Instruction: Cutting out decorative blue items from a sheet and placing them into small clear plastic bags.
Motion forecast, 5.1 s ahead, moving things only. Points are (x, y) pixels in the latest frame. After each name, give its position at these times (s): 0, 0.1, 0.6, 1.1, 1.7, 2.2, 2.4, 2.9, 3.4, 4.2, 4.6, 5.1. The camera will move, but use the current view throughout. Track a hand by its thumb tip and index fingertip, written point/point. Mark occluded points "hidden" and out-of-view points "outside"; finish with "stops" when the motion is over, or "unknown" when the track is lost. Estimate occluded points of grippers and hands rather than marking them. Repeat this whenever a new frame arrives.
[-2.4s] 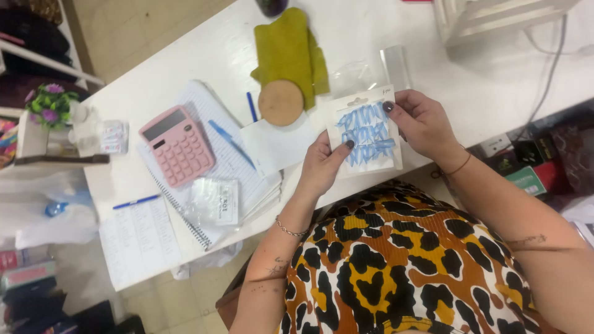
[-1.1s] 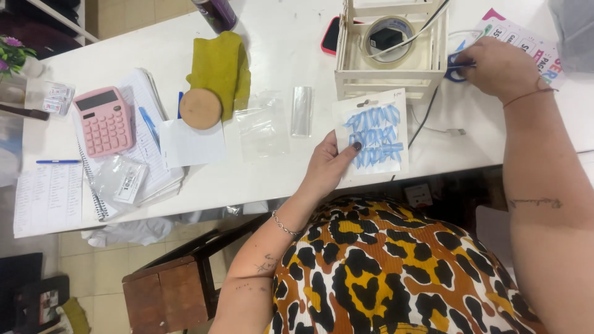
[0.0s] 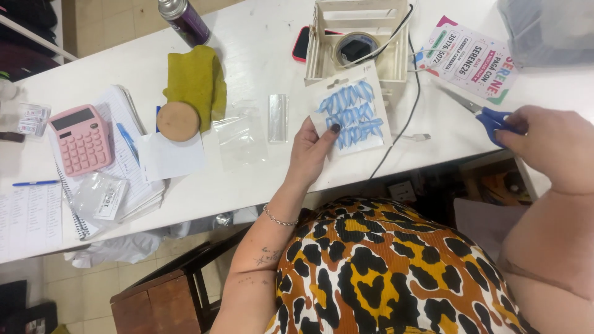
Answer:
blue-handled scissors: (486, 116) (473, 125) (354, 173) (337, 165) (337, 162) (339, 163) (339, 163) (339, 161) (336, 155) (330, 149) (330, 143) (354, 137)
sheet of blue bow decorations: (350, 114) (335, 114) (287, 123) (268, 119) (265, 114) (267, 113) (272, 114) (293, 123) (301, 131) (300, 145) (298, 140) (294, 134)
white backing card: (348, 110) (333, 110) (284, 119) (266, 115) (263, 109) (264, 109) (270, 110) (292, 119) (300, 127) (298, 142) (296, 139) (292, 132)
left hand: (337, 132)/(335, 116) (323, 132)/(321, 116) (275, 146)/(272, 132) (255, 139)/(253, 119) (253, 133)/(251, 115) (255, 134)/(253, 113) (260, 135)/(258, 114) (279, 139)/(277, 118) (285, 147)/(284, 125) (285, 159)/(286, 143) (285, 155)/(287, 139) (279, 150)/(279, 137)
right hand: (502, 137)/(520, 129) (480, 151)/(495, 141) (349, 196)/(355, 187) (332, 186)/(336, 181) (330, 185)/(336, 176) (332, 186)/(342, 189) (332, 188)/(345, 191) (326, 174)/(340, 188) (321, 171)/(333, 179) (323, 162)/(331, 175) (326, 158)/(332, 171) (321, 164)/(333, 153)

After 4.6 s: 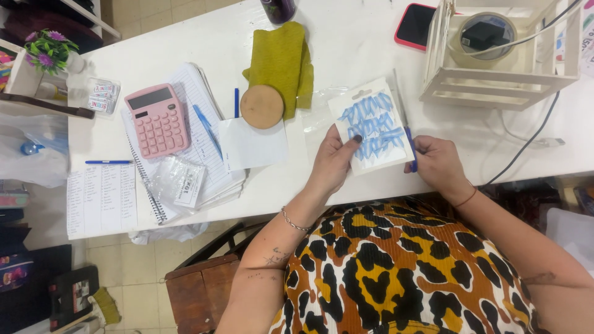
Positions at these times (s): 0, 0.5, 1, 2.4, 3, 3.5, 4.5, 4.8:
blue-handled scissors: (407, 131) (443, 125) (445, 130) (406, 153) (406, 151) (406, 152) (415, 148) (414, 147)
sheet of blue bow decorations: (372, 126) (370, 120) (377, 124) (347, 97) (347, 101) (346, 102) (369, 113) (369, 113)
white backing card: (370, 124) (368, 117) (376, 120) (345, 94) (345, 98) (345, 98) (369, 109) (369, 110)
left hand: (358, 141)/(358, 125) (353, 136)/(351, 121) (360, 138)/(357, 119) (336, 117)/(329, 98) (332, 120)/(326, 101) (333, 121)/(328, 104) (352, 129)/(350, 109) (353, 128)/(351, 106)
right hand: (402, 146)/(407, 161) (401, 153)/(413, 142) (404, 153)/(415, 144) (394, 173)/(402, 169) (396, 168)/(406, 169) (396, 169)/(405, 169) (400, 164)/(412, 175) (396, 161)/(409, 179)

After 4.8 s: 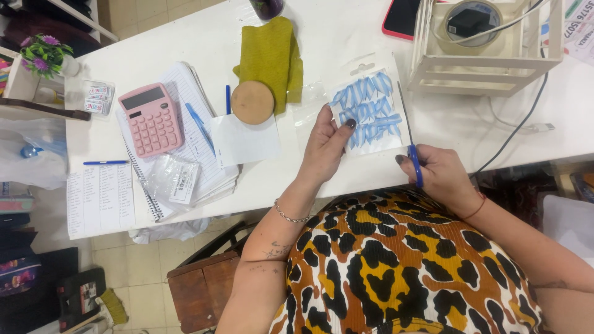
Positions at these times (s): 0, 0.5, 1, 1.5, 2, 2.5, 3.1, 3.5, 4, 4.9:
blue-handled scissors: (412, 144) (412, 142) (421, 163) (417, 129) (414, 126) (425, 118) (431, 119) (438, 122) (436, 127) (437, 127)
sheet of blue bow decorations: (367, 110) (367, 111) (380, 118) (381, 129) (380, 127) (370, 116) (365, 114) (368, 116) (370, 118) (376, 122)
white backing card: (367, 107) (367, 108) (379, 114) (381, 124) (380, 123) (369, 113) (363, 110) (366, 112) (368, 114) (374, 118)
left hand: (350, 126)/(348, 103) (350, 126)/(349, 101) (360, 134)/(359, 111) (360, 142)/(362, 121) (360, 141)/(362, 121) (354, 130)/(353, 110) (350, 128)/(344, 107) (354, 128)/(347, 108) (354, 131)/(350, 111) (360, 136)/(356, 115)
right hand: (395, 158)/(408, 175) (401, 162)/(406, 176) (398, 153)/(409, 169) (408, 145)/(403, 152) (404, 140)/(404, 153) (409, 130)/(412, 151) (398, 143)/(402, 143) (399, 145)/(406, 138) (396, 149)/(404, 141) (405, 145)/(411, 145)

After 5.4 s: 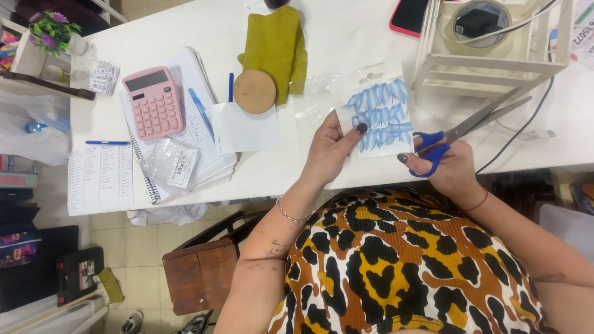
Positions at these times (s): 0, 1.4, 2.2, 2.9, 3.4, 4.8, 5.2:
blue-handled scissors: (447, 138) (408, 152) (413, 125) (396, 150) (401, 148) (406, 133) (401, 129)
sheet of blue bow decorations: (379, 115) (371, 184) (319, 93) (341, 91) (343, 90) (372, 111) (365, 111)
white backing card: (377, 111) (372, 186) (318, 88) (341, 84) (342, 83) (372, 107) (365, 109)
left hand: (363, 130)/(359, 112) (365, 161)/(364, 139) (304, 113)/(306, 99) (326, 111)/(329, 99) (328, 108)/(331, 101) (355, 124)/(355, 117) (350, 124)/(351, 118)
right hand: (405, 156)/(413, 150) (415, 176)/(417, 172) (411, 152)/(406, 150) (386, 173)/(394, 167) (391, 170)/(406, 173) (382, 152)/(404, 162) (384, 148)/(399, 160)

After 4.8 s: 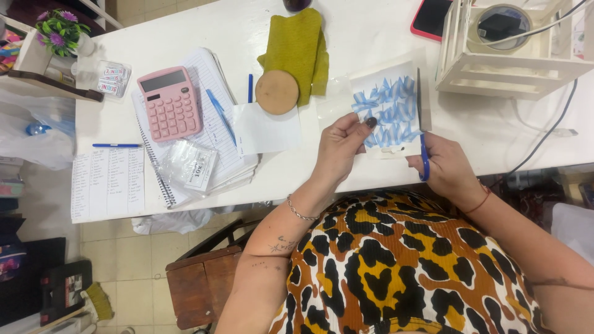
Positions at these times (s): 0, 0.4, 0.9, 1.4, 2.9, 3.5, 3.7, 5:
blue-handled scissors: (421, 135) (414, 131) (405, 122) (419, 153) (417, 149) (415, 145) (430, 127) (424, 130)
sheet of blue bow decorations: (387, 112) (381, 112) (379, 125) (356, 142) (370, 151) (365, 145) (363, 130) (390, 137)
white backing card: (387, 109) (380, 110) (379, 122) (356, 140) (370, 151) (364, 147) (362, 133) (394, 137)
left hand: (370, 125)/(369, 118) (365, 125)/(365, 119) (364, 136)/(364, 129) (338, 140)/(344, 133) (357, 150)/(361, 149) (352, 145)/(357, 141) (347, 132)/(351, 128) (381, 163)/(368, 139)
right hand: (398, 153)/(419, 164) (398, 149)/(413, 162) (399, 138)/(406, 154) (423, 175)/(438, 178) (419, 171)/(433, 174) (413, 165)/(430, 173) (431, 154)/(442, 152) (433, 135)/(427, 125)

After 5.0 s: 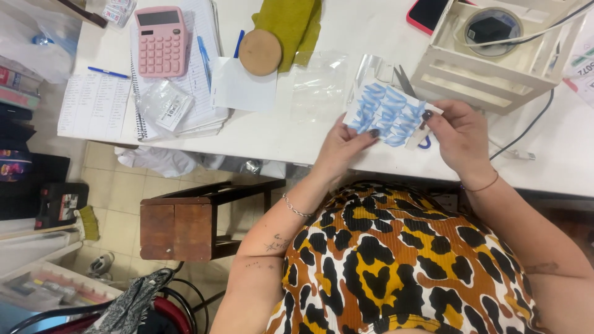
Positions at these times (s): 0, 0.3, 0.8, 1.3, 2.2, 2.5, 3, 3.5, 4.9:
sheet of blue bow decorations: (388, 114) (378, 158) (366, 139) (340, 124) (346, 135) (344, 146) (344, 132) (349, 118) (386, 109)
white backing card: (392, 114) (378, 154) (369, 127) (342, 107) (310, 98) (313, 112) (324, 138) (346, 88) (309, 83)
left hand: (373, 138)/(366, 114) (376, 149)/(376, 123) (353, 135)/(357, 122) (328, 127)/(330, 109) (291, 92)/(301, 78) (314, 98)/(338, 83) (324, 107)/(335, 101) (335, 108)/(345, 99) (310, 105)/(311, 77)
right hand: (430, 119)/(427, 107) (408, 147)/(403, 135) (405, 127)/(414, 110) (354, 118)/(363, 106) (372, 124)/(373, 106) (367, 134)/(366, 116) (353, 118)/(353, 102) (360, 100)/(366, 87) (415, 96)/(421, 81)

